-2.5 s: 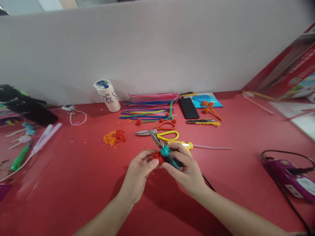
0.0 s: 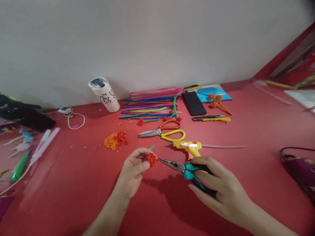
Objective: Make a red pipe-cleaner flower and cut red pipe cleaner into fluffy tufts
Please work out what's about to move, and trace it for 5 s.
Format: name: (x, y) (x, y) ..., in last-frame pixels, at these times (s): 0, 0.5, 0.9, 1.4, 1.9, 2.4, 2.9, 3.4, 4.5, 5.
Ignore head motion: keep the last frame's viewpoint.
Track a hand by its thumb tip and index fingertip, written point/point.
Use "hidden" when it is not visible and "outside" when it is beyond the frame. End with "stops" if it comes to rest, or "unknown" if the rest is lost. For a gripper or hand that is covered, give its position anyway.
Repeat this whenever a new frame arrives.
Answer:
red pipe-cleaner flower with green stem: (151, 159) (152, 161) (156, 160) (161, 159) (163, 158) (156, 158) (158, 166) (154, 163) (153, 151) (150, 154)
teal-handled pliers: (188, 171) (175, 168) (171, 169) stops
left hand: (150, 164)/(150, 154) (156, 172)/(153, 156) (154, 167)/(161, 156) (156, 158)/(164, 160) (164, 165)/(164, 157) (160, 164)/(156, 157) (156, 173)/(146, 155) (159, 169)/(146, 152) (118, 143)/(122, 142) (117, 143)/(122, 142)
right hand: (195, 182)/(190, 180) (181, 177)/(179, 177) (176, 177)/(176, 176) (180, 166)/(176, 158) (169, 160)/(164, 156) (167, 162)/(167, 167) (163, 173)/(159, 168) (165, 166)/(162, 172) (152, 148)/(153, 151) (125, 141)/(127, 136)

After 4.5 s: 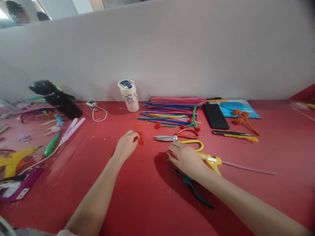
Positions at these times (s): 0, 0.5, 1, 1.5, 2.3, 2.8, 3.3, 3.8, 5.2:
small red pipe-cleaner piece: hidden (141, 137) (147, 142) (142, 151) (153, 152) (169, 160) (185, 163) (184, 169) (169, 156)
left hand: (135, 140)/(139, 141) (134, 141)/(139, 141) (146, 143)/(150, 148) (142, 155)/(140, 159) (144, 159)/(144, 170) (170, 165)/(169, 171) (185, 164)/(187, 170) (183, 166)/(183, 172) (170, 158)/(168, 158)
right hand: (169, 152)/(169, 155) (141, 140)/(143, 136) (147, 139)/(149, 142) (141, 149)/(144, 151) (153, 150)/(156, 154) (171, 157)/(172, 161) (188, 174)/(182, 171) (189, 168)/(186, 167) (190, 141)/(185, 137)

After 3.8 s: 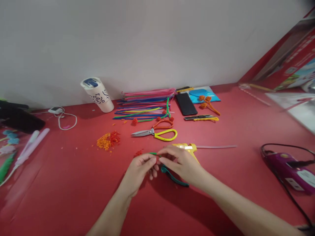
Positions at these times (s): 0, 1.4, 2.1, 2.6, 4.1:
scissors with yellow and red handles: (152, 132) (152, 132) (174, 162) (169, 173) (162, 141)
small red pipe-cleaner piece: (158, 159) (143, 151) (141, 153) (136, 150) (153, 163)
left hand: (156, 158)/(158, 163) (144, 153)/(142, 153) (141, 155)/(139, 156) (139, 155)/(139, 155) (153, 163)/(154, 165)
right hand: (162, 157)/(159, 158) (165, 131)/(161, 129) (176, 179)/(175, 167) (171, 188)/(173, 180) (156, 161)/(160, 161)

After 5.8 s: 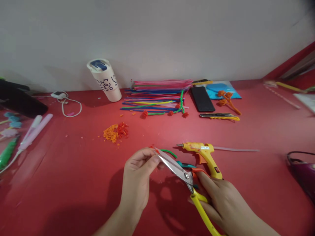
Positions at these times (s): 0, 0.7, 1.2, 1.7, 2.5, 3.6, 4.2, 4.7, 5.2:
scissors with yellow and red handles: (188, 178) (188, 176) (184, 139) (183, 140) (187, 176) (192, 161) (184, 142) (179, 141) (189, 175)
small red pipe-cleaner piece: (156, 151) (157, 152) (176, 168) (173, 163) (156, 150) (163, 154) (177, 167) (176, 165) (162, 152)
left hand: (159, 154)/(160, 158) (159, 156)/(159, 158) (177, 170)/(177, 176) (172, 166)/(170, 166) (159, 155)/(160, 157) (164, 157)/(165, 161) (177, 171)/(177, 173) (176, 169)/(176, 167) (162, 156)/(162, 157)
right hand: (195, 192)/(197, 189) (193, 189)/(201, 194) (176, 161)/(177, 165) (177, 164)/(184, 166) (193, 193)/(195, 191) (193, 181)/(196, 187) (177, 162)/(180, 166) (177, 165)/(181, 167) (193, 191)/(194, 185)

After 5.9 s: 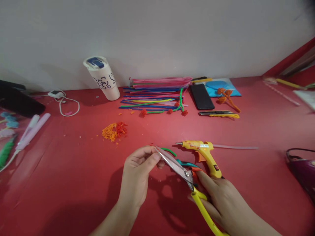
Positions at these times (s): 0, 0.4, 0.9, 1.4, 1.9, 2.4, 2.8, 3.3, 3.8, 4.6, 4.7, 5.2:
red pipe-cleaner flower with green stem: (162, 149) (162, 149) (162, 149) (162, 149) (150, 149) (173, 141) (184, 159) (184, 160) (198, 170) hidden hidden hidden
scissors with yellow and red handles: (188, 175) (189, 172) (168, 127) (164, 124) stops
small red pipe-cleaner piece: (157, 149) (158, 153) (151, 143) (146, 139) (142, 137) (161, 153) (176, 166) (169, 160) (185, 167) (201, 169) (203, 169) (215, 170)
left hand: (159, 153)/(160, 152) (158, 153)/(158, 154) (152, 146)/(152, 147) (147, 142)/(146, 144) (142, 141)/(141, 141) (160, 156)/(160, 156) (174, 166)/(174, 166) (167, 161)/(165, 161) (170, 170)/(182, 167) (196, 186)/(191, 167) (201, 187)/(192, 164) (201, 188)/(188, 162)
right hand: (194, 190)/(195, 188) (192, 186)/(201, 191) (179, 133)/(177, 124) (174, 128)/(169, 121) (157, 150)/(156, 152) (167, 145)/(166, 152) (177, 157)/(180, 150) (180, 167)/(174, 168) (194, 167)/(192, 175) (203, 179)/(203, 182) (204, 177)/(204, 181) (220, 168)/(225, 177)

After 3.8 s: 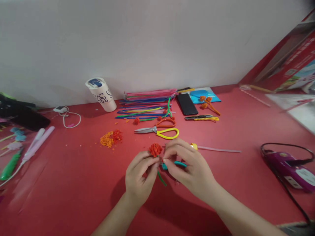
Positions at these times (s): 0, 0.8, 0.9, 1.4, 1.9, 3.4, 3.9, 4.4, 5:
red pipe-cleaner flower with green stem: (156, 150) (198, 156) (199, 153) (195, 147) (194, 149) (187, 155) (177, 152) (151, 154) (139, 147)
yellow glue gun: (192, 147) (192, 147) (192, 147) (192, 147) (192, 147) (192, 147) (187, 149) (202, 159) (202, 178)
small red pipe-cleaner piece: (162, 159) (173, 158) (174, 158) (182, 158) (177, 158) (174, 159) (171, 156) (161, 156) (159, 153)
left hand: (155, 164)/(162, 160) (169, 171)/(164, 157) (171, 171)/(165, 155) (171, 171)/(162, 153) (173, 170)/(164, 154) (164, 161)/(170, 158) (154, 157)/(165, 155) (144, 156)/(155, 156) (145, 154)/(155, 154)
right hand: (169, 158)/(167, 164) (179, 169)/(176, 169) (180, 167)/(177, 169) (186, 156)/(187, 162) (179, 156)/(182, 161) (178, 158)/(179, 162) (187, 156)/(195, 159) (197, 173)/(196, 173) (188, 188)/(187, 170)

